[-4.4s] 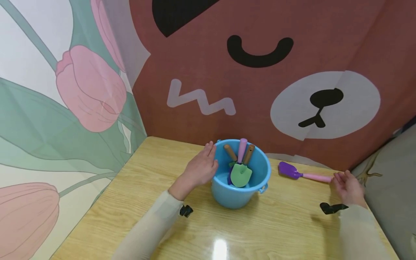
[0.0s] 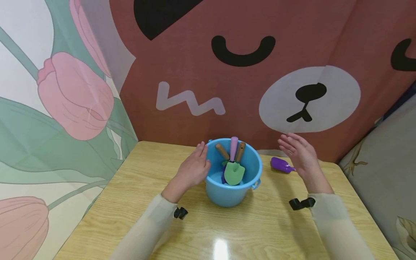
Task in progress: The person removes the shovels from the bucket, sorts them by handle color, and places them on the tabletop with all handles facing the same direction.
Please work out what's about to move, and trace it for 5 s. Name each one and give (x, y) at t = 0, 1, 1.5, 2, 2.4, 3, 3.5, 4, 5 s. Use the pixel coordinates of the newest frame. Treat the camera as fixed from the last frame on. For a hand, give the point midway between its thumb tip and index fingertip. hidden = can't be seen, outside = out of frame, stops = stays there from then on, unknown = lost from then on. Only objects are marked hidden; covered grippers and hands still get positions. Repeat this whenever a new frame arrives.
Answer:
right hand: (289, 135) (279, 133) (274, 133) (266, 130) (261, 130) (252, 132) (248, 135) (246, 137) (241, 146)

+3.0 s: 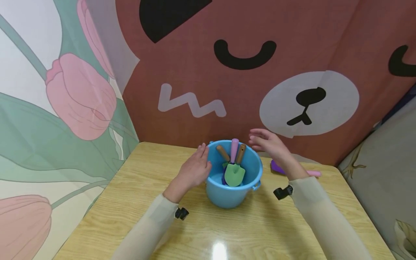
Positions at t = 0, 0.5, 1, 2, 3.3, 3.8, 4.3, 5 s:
green shovel with wooden handle: (236, 170) (236, 170) (236, 170) (235, 171) (230, 172) (230, 169) (229, 162) (234, 155)
right hand: (253, 134) (249, 136) (246, 138) (242, 147) (228, 157) (231, 149) (239, 140) (251, 132)

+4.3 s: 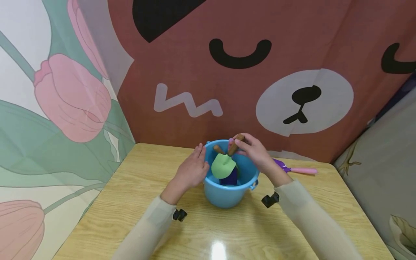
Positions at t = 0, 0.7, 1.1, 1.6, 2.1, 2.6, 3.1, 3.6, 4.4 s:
green shovel with wooden handle: (226, 161) (231, 154) (233, 152) (236, 151) (240, 149) (245, 147) (251, 146) (258, 146) (267, 148)
right hand: (236, 139) (248, 131) (253, 130) (260, 127) (266, 128) (273, 128) (281, 128) (289, 129) (298, 133)

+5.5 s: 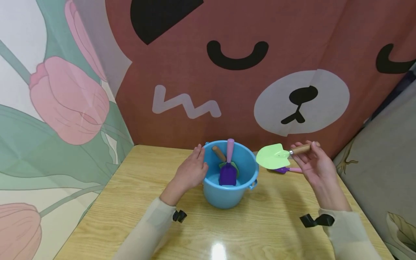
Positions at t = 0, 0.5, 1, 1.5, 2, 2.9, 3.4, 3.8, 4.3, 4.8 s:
green shovel with wooden handle: (281, 155) (285, 159) (289, 165) (290, 170) (290, 175) (294, 184) (294, 187) (295, 190) (293, 198) (293, 203)
right hand: (314, 142) (318, 147) (322, 154) (323, 160) (322, 167) (324, 175) (325, 179) (325, 182) (321, 189) (320, 194)

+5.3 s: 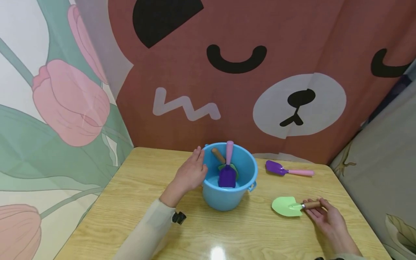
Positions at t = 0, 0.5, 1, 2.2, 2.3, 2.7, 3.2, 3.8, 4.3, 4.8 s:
right hand: (322, 196) (323, 198) (324, 198) (331, 201) (331, 200) (334, 199) (338, 194) (338, 190) (336, 189) (331, 184)

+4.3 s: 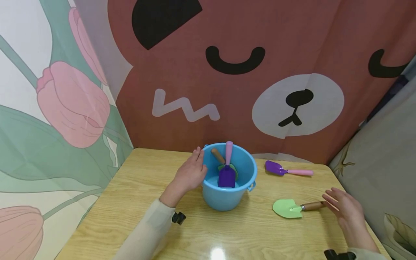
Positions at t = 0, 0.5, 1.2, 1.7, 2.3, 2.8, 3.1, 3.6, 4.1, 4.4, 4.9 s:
right hand: (335, 188) (330, 184) (321, 178) (315, 174) (305, 170) (294, 166) (287, 165) (275, 165) (265, 165) (261, 162) (252, 156)

